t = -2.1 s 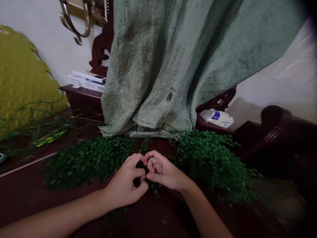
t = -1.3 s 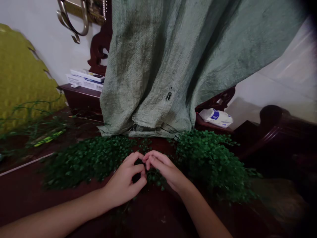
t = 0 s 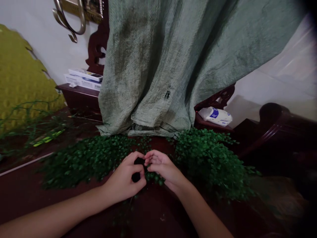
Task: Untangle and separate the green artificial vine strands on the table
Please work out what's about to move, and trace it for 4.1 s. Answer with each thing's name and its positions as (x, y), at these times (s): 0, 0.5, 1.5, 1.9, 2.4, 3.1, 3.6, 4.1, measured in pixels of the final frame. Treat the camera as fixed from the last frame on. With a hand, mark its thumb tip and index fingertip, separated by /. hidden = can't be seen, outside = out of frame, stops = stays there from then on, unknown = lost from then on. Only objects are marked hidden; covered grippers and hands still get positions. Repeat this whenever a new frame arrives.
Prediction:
green artificial vine strand: (150, 177) (152, 177) (150, 181) (147, 185) (145, 180) (142, 182) (148, 171) (146, 168)
left hand: (143, 176)/(144, 181) (145, 174)/(150, 176) (142, 174)/(142, 180) (145, 174)/(145, 181) (145, 173)/(146, 178) (142, 169)/(141, 177) (142, 167)/(143, 174) (142, 165)/(141, 173)
right hand: (149, 171)/(147, 159) (153, 170)/(150, 156) (151, 173)/(147, 161) (149, 173)/(140, 170) (150, 172)/(138, 169) (145, 167)/(134, 168) (162, 158)/(153, 152) (152, 158)/(147, 151)

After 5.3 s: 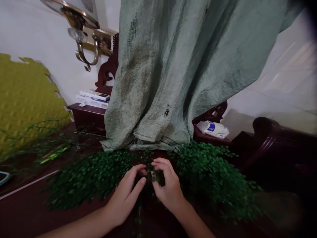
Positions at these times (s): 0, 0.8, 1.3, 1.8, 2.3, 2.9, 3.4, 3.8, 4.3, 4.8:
green artificial vine strand: (149, 181) (147, 181) (149, 182) (151, 185) (152, 187) (151, 187) (147, 187) (151, 182) (146, 188) (147, 191)
left hand: (143, 178)/(146, 168) (146, 177)/(146, 174) (146, 179)/(144, 182) (148, 179)/(149, 182) (149, 182)/(147, 191) (148, 180)/(149, 180) (145, 178)/(145, 172) (144, 180)/(145, 175) (143, 178)/(144, 174) (144, 179)/(145, 176)
right hand: (157, 176)/(153, 171) (154, 173)/(152, 169) (152, 172)/(151, 169) (152, 171)/(151, 165) (151, 176)/(148, 170) (152, 175)/(150, 170) (158, 171)/(150, 171) (163, 166)/(155, 166) (154, 182)/(149, 181) (154, 176)/(153, 180)

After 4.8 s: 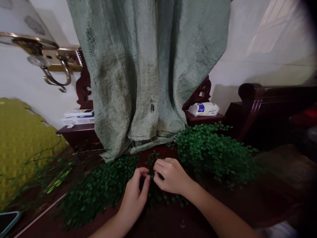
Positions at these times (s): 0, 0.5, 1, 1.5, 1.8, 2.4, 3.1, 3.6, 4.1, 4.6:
green artificial vine strand: (153, 186) (156, 188) (156, 186) (158, 188) (160, 186) (162, 187) (156, 186) (153, 187) (154, 190) (154, 190)
left hand: (148, 176)/(148, 173) (150, 178)/(153, 180) (148, 177)/(152, 182) (148, 180)/(154, 185) (148, 184)/(156, 187) (150, 194)/(155, 202) (149, 180)/(154, 177) (148, 178)/(151, 177) (150, 179)/(153, 174) (150, 179)/(151, 173)
right hand: (156, 171)/(157, 175) (159, 168)/(160, 174) (161, 165)/(159, 169) (163, 165)/(159, 168) (164, 164)/(159, 167) (177, 150)/(171, 152) (158, 163)/(150, 160) (153, 174)/(149, 171) (152, 179)/(154, 179) (150, 182)/(152, 180)

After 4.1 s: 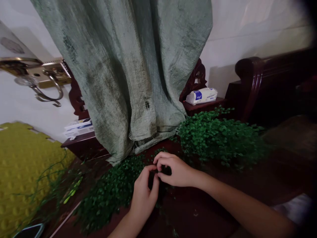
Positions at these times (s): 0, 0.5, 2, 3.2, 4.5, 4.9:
left hand: (157, 175)/(159, 170) (157, 176)/(157, 170) (158, 177)/(156, 169) (157, 173)/(160, 180) (162, 178)/(164, 187) (156, 172)/(158, 170)
right hand: (159, 175)/(160, 174) (157, 179)/(158, 176) (159, 180)/(159, 175) (159, 170)/(157, 174) (164, 155)/(164, 153) (165, 161)/(161, 160)

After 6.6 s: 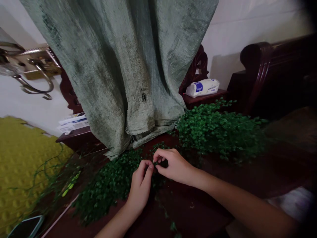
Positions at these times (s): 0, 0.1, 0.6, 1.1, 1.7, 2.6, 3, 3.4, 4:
green artificial vine strand: (157, 181) (157, 181) (158, 182) (158, 180) (158, 182) (159, 190) (160, 196) (161, 199) (163, 188)
left hand: (153, 165)/(155, 170) (153, 164)/(154, 169) (153, 166)/(155, 170) (152, 165)/(154, 168) (155, 166)/(156, 168) (154, 168)/(156, 173) (155, 169)/(158, 169) (158, 173)/(158, 177) (157, 174)/(155, 179)
right hand: (159, 165)/(155, 164) (159, 165)/(155, 164) (158, 168)/(157, 162) (153, 165)/(158, 159) (160, 167)/(155, 162) (160, 170)/(152, 170) (161, 172)/(150, 170) (159, 178)/(147, 165) (163, 164)/(155, 161)

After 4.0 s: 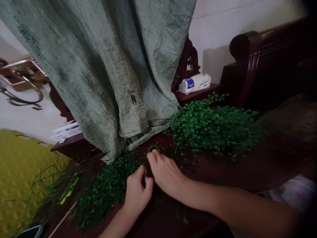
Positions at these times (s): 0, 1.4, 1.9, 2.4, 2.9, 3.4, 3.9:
green artificial vine strand: (158, 189) (148, 187) stops
smartphone in teal case: (31, 233) hidden hidden outside outside stops
right hand: (157, 165)/(149, 163) (153, 162)/(145, 154) (152, 164)/(145, 156) (151, 166)/(144, 157) (150, 165)/(143, 156) (152, 160)/(145, 156) (161, 145)/(157, 146)

